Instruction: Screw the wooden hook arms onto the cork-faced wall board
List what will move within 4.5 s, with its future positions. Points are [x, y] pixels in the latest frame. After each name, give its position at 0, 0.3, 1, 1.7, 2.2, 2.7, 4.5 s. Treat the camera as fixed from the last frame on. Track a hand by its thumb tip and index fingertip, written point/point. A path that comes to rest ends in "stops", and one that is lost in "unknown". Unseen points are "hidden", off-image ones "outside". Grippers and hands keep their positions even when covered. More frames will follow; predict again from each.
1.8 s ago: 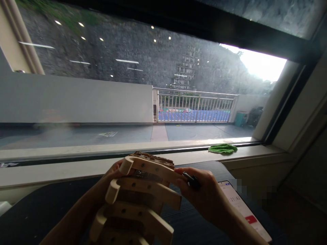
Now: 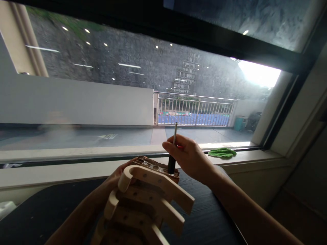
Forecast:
cork-faced board with wooden hook arms: hidden hidden [116, 191] [150, 184] [151, 186] [151, 188] [150, 195]
black-handled screwdriver: [173, 151] [171, 153] [178, 148] [179, 158] [167, 154] [167, 152] [168, 161]
right hand: [164, 142]/[167, 152] [171, 140]/[171, 152] [178, 147]/[175, 158] [185, 163]/[178, 158] [172, 157]/[166, 151] [173, 155]/[164, 147] [165, 166]/[163, 166]

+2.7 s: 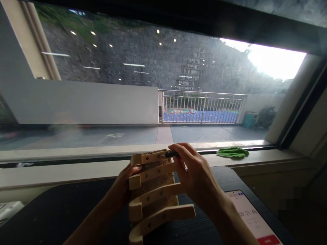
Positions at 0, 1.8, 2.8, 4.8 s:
cork-faced board with wooden hook arms: [155, 192] [153, 200] hidden hidden
black-handled screwdriver: [170, 154] [172, 165] [178, 158] [178, 164]
left hand: [144, 166]/[149, 161] [143, 172]/[150, 168] unknown
right hand: [178, 157]/[168, 148] [168, 171]/[166, 170] [176, 162]/[175, 161] [182, 156]/[179, 154]

